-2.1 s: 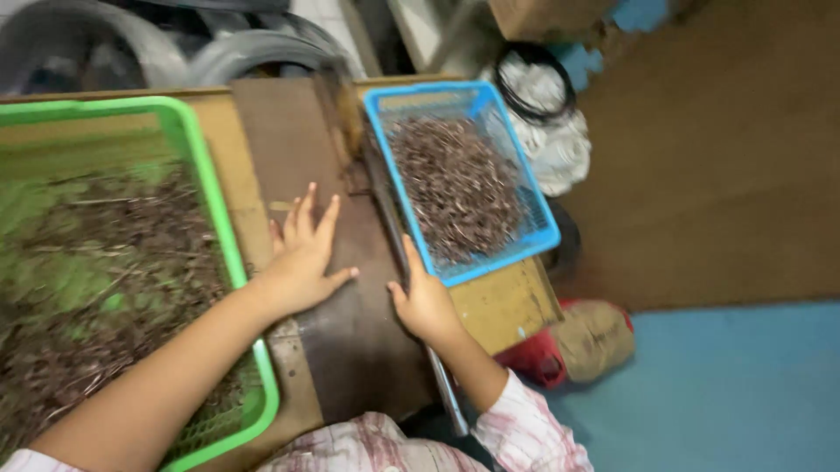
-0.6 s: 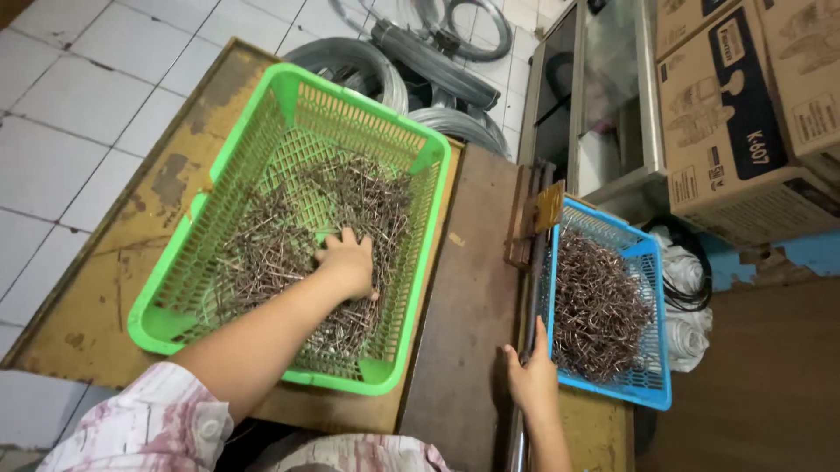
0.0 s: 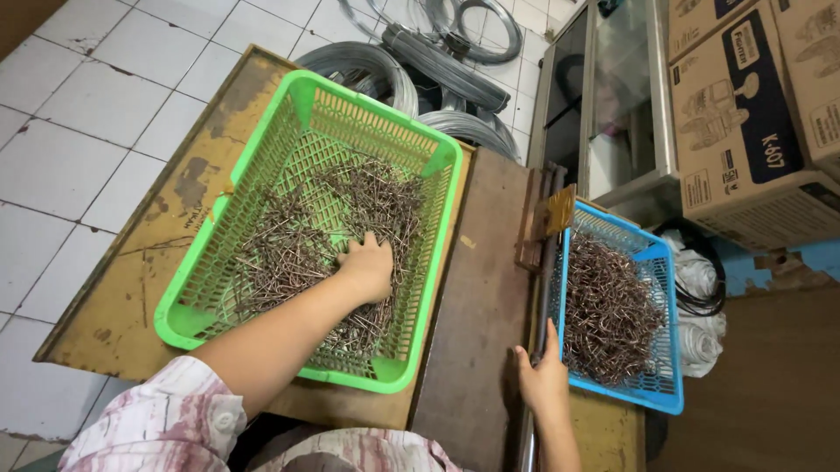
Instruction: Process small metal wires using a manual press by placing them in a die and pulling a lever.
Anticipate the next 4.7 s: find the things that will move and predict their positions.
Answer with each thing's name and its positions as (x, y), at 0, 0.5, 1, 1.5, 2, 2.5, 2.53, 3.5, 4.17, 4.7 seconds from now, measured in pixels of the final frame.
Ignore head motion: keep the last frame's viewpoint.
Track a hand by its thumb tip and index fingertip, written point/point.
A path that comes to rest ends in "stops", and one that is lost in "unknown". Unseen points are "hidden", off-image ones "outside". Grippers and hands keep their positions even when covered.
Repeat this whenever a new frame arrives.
left hand: (378, 283)/(378, 256) (358, 260)/(385, 244) (400, 250)/(404, 244) (417, 263)/(416, 260) (413, 229)/(413, 234) (398, 252)/(401, 220) (396, 252)/(396, 216) (404, 249)/(397, 244) (419, 252)/(410, 242) (408, 265)/(409, 255)

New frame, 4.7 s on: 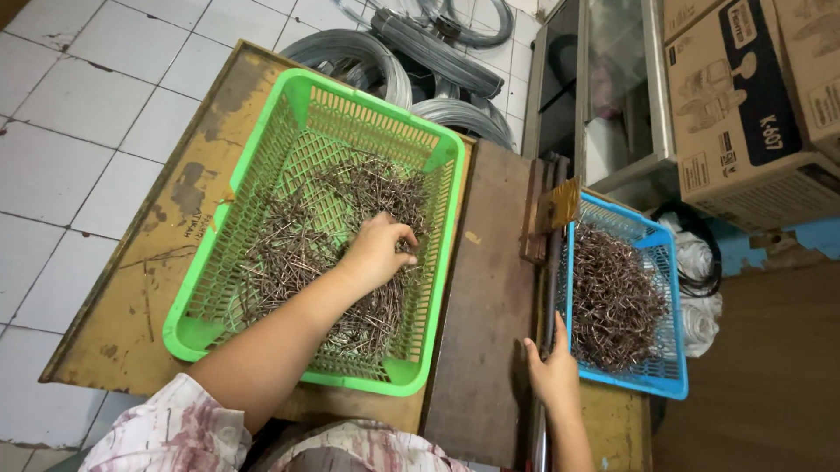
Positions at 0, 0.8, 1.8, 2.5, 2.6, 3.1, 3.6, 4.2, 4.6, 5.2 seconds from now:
metal press lever: (546, 323) (549, 321) (549, 324) (550, 324) (550, 324) (552, 323) (546, 319) (547, 321) (546, 322) (570, 332)
small copper wire pieces: hidden hidden hidden hidden hidden (397, 242) (410, 227) (425, 245) (486, 230) (528, 222)
left hand: (412, 259)/(413, 249) (415, 268)/(417, 253) (415, 240)/(420, 221) (413, 247)/(415, 240) (410, 241)/(416, 227) (394, 234)/(387, 218) (411, 226)/(418, 219) (422, 254)/(427, 246) (462, 239)/(469, 231) (501, 229)/(510, 222)
right hand: (531, 346)/(560, 315) (530, 345)/(562, 316) (533, 346)/(563, 317) (534, 343)/(564, 314) (534, 343)/(563, 314) (538, 347)/(570, 312) (532, 341)/(560, 305) (531, 346)/(561, 308) (525, 349)/(556, 309) (546, 356)/(574, 308)

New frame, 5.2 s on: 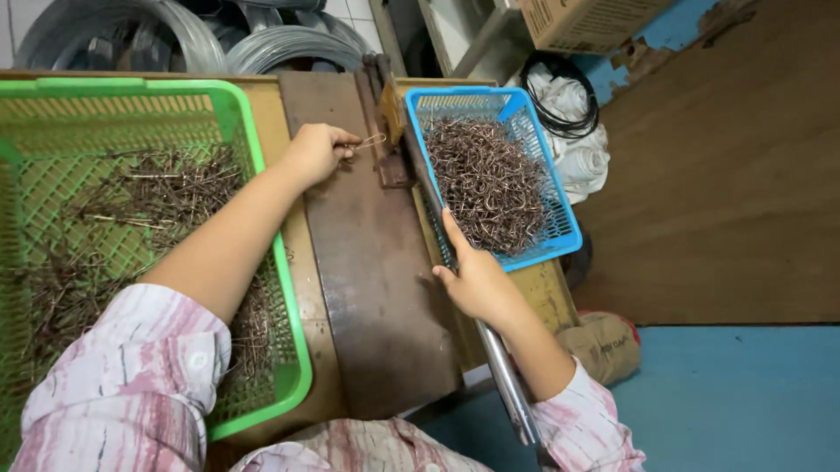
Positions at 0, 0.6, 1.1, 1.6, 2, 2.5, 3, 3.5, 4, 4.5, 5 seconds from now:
metal press lever: (446, 239) (446, 239) (449, 239) (443, 225) (440, 225) (436, 224) (435, 235) (435, 246) (433, 252) (430, 244) (434, 245)
small copper wire pieces: (370, 142) (373, 148) (384, 147) (388, 140) (394, 137) (394, 135) (388, 142) stops
left hand: (352, 161)/(359, 150) (356, 155)/(367, 146) (372, 149)/(378, 139) (374, 145)/(379, 137) (378, 143)/(384, 133) (374, 140)/(383, 133) (393, 114)/(382, 99) (481, 222)/(479, 192) (477, 223)/(478, 193) (476, 225)/(484, 190) (476, 221)/(476, 184)
right hand: (433, 275)/(442, 213) (439, 276)/(443, 215) (441, 275)/(448, 211) (438, 276)/(446, 217) (433, 276)/(442, 219) (434, 276)/(443, 217) (433, 274)/(449, 232) (426, 275)/(442, 259) stops

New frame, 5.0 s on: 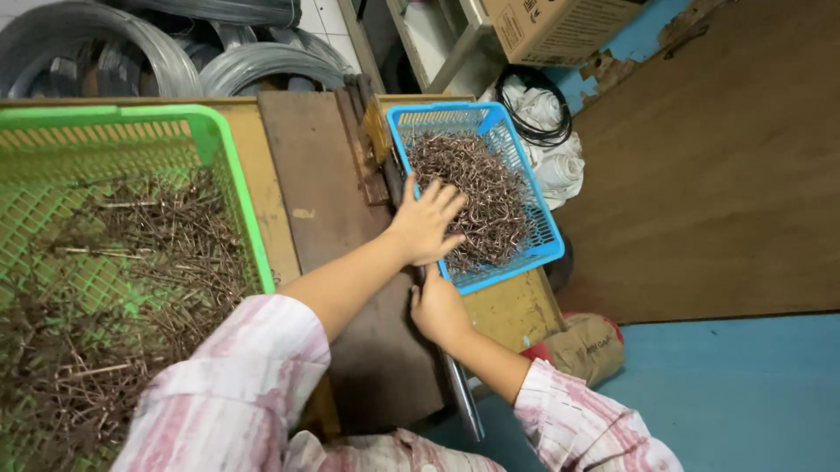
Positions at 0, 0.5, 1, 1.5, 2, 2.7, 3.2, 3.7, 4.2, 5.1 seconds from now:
small copper wire pieces: (373, 163) (374, 165) (375, 166) (376, 168) (372, 179) (422, 198) hidden hidden hidden hidden
left hand: (462, 236)/(462, 199) (366, 158)/(368, 163) (360, 149)/(363, 155) (365, 166)/(365, 164) (349, 184)/(343, 180) (408, 218)/(404, 202) (382, 270)/(372, 264) (403, 293)/(401, 207) (384, 252)/(373, 191) (243, 275)/(177, 241)
right hand: (416, 290)/(425, 271) (414, 296)/(422, 245) (416, 298)/(423, 245) (423, 296)/(442, 230) (426, 294)/(444, 231) (415, 299)/(434, 247) (415, 303)/(431, 252) (420, 300)/(438, 251) (423, 298)/(436, 247) (422, 281)/(432, 234)

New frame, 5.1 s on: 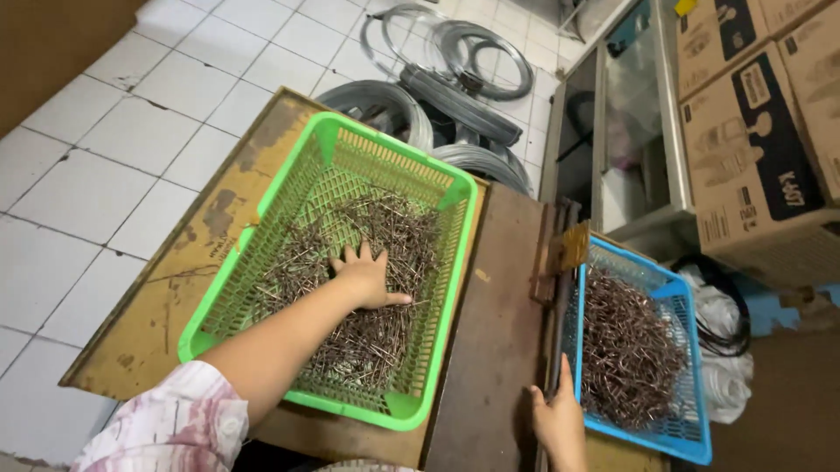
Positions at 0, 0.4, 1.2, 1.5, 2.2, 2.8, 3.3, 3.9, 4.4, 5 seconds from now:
left hand: (411, 301)/(381, 252) (404, 305)/(387, 258) (380, 271)/(390, 248) (390, 246)/(392, 225) (354, 358)/(393, 310) (410, 283)/(428, 244) (402, 280)/(389, 234) (414, 293)/(416, 257) (424, 264)/(429, 252) (429, 261)/(414, 222)

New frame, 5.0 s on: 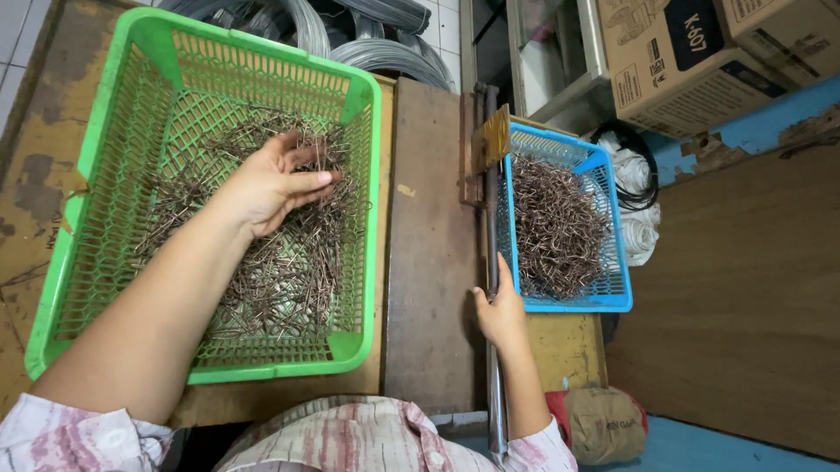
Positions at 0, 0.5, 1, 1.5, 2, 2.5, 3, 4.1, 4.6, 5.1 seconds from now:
metal press lever: (492, 270) (493, 271) (492, 269) (499, 268) (502, 257) (501, 254) (502, 255) (486, 276) (482, 274) (479, 273)
small copper wire pieces: (325, 170) (325, 173) (354, 162) (449, 168) (459, 164) (465, 165) stops
left hand: (325, 180)/(301, 136) (320, 160)/(319, 158) (351, 178)/(358, 158) (426, 173)/(426, 174) (438, 170)/(437, 167) (447, 169)/(452, 164) (451, 174)/(458, 167) (533, 250)/(548, 233) (530, 272)/(540, 244) (525, 276)/(535, 249)
right hand: (475, 293)/(496, 254) (475, 294)/(496, 257) (474, 300)/(499, 252) (482, 304)/(506, 255) (491, 303)/(509, 254) (487, 302)/(506, 253) (488, 298)/(508, 250) (470, 303)/(489, 279) (472, 304)/(486, 295) (464, 305)/(477, 300)

